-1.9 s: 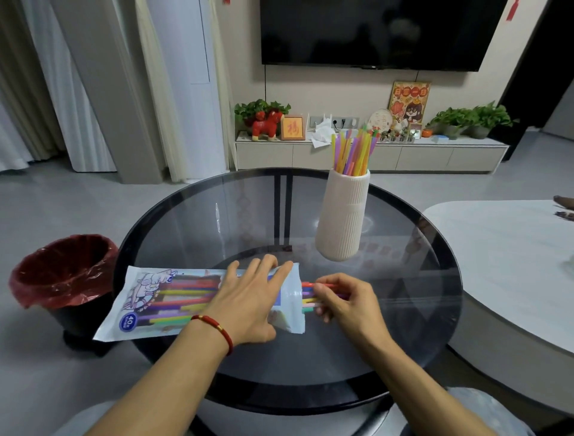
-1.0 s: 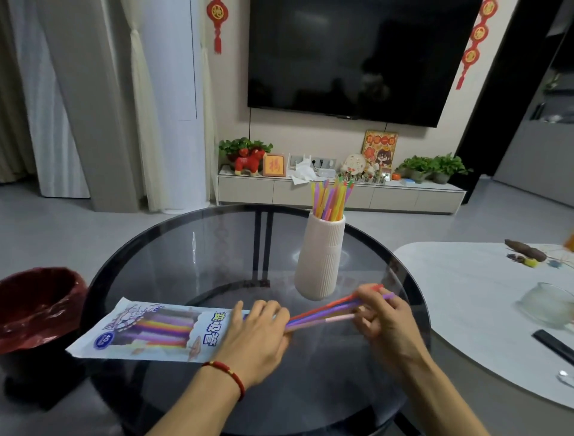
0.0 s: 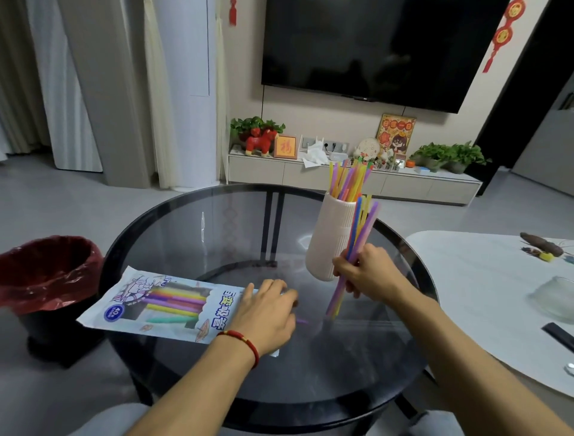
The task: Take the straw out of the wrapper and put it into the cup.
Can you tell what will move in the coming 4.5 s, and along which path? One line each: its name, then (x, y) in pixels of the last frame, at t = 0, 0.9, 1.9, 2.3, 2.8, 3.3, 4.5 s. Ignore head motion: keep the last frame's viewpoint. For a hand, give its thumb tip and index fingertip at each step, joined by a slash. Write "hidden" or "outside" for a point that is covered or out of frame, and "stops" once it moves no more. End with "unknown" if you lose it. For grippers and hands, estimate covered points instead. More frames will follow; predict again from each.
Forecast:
plastic straw wrapper: (184, 308) (185, 308) (185, 308) (186, 312) (199, 279) (195, 279) (199, 306)
bunch of straws (purple, blue, red, yellow): (353, 256) (386, 147) (342, 187) hidden hidden hidden hidden
bunch of straws (purple, pink, green, yellow): (193, 306) (193, 306) (193, 306) (193, 306) (227, 292) (234, 297) (359, 283)
left hand: (293, 309)/(294, 300) (289, 286)/(297, 269) (276, 348)/(270, 276) (266, 357)/(275, 281) (263, 328)/(298, 270) (246, 313)/(285, 257) (314, 302)/(303, 306)
right hand: (335, 257)/(339, 263) (369, 153)/(364, 173) (343, 177)/(341, 167) (306, 299)/(306, 307) (305, 295)/(289, 310) (293, 300)/(290, 303) (366, 273)/(350, 267)

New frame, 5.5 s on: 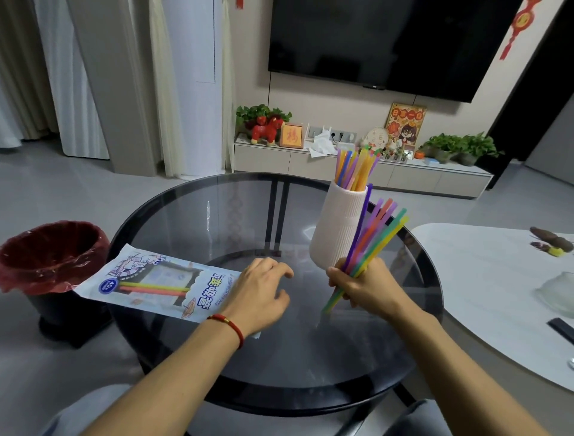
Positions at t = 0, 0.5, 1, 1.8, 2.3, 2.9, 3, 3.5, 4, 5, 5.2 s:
plastic straw wrapper: (178, 289) (178, 289) (178, 289) (178, 289) (178, 289) (189, 301) (206, 277) (216, 227) (204, 277) stops
bunch of straws (purple, pink, green, yellow): (361, 256) (464, 144) (385, 137) (343, 184) (343, 184) hidden hidden hidden hidden hidden hidden
pair of straws (yellow and orange-red): (179, 292) (179, 292) (179, 292) (179, 292) (179, 292) (205, 283) (209, 282) (239, 275) (352, 276) (450, 153) (418, 140)
left hand: (283, 286)/(293, 271) (297, 270)/(305, 250) (368, 206)/(337, 174) (354, 205)/(339, 190) (350, 228)/(323, 196) (249, 330)/(267, 273) (254, 328)/(287, 266) (250, 296)/(306, 239) (238, 324)/(266, 250) (360, 209)/(330, 172) (363, 203)/(338, 180)
right hand: (329, 267)/(333, 277) (405, 146)/(394, 160) (362, 160)/(366, 173) (352, 135)/(384, 69) (355, 146)/(351, 124) (302, 289)/(295, 298) (304, 290)/(290, 301) (293, 291)/(276, 306) (388, 268)/(381, 268) (420, 150)/(412, 153) (392, 145)/(389, 152)

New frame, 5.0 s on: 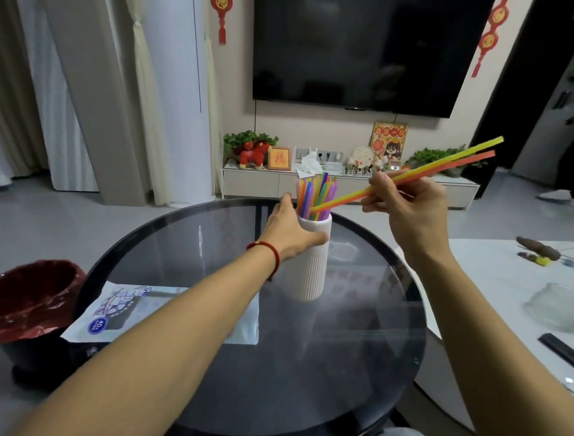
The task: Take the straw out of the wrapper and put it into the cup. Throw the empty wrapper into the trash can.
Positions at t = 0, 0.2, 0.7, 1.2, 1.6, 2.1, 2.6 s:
plastic straw wrapper: (166, 313) (166, 313) (166, 313) (166, 313) (169, 314) (82, 305) (20, 286)
pair of straws (yellow and orange-red): (404, 178) (374, 166) (324, 188) hidden hidden hidden hidden
left hand: (329, 235)/(299, 199) (332, 228)/(308, 206) (332, 230)/(310, 211) (335, 233)/(309, 214) (220, 302)/(222, 285) (89, 324)/(70, 313) outside
right hand: (377, 176)/(371, 179) (350, 172)/(349, 178) (316, 178)/(346, 139) (309, 189)/(314, 166) (240, 303)/(239, 284) (102, 315)/(139, 320) (99, 309)/(90, 314)

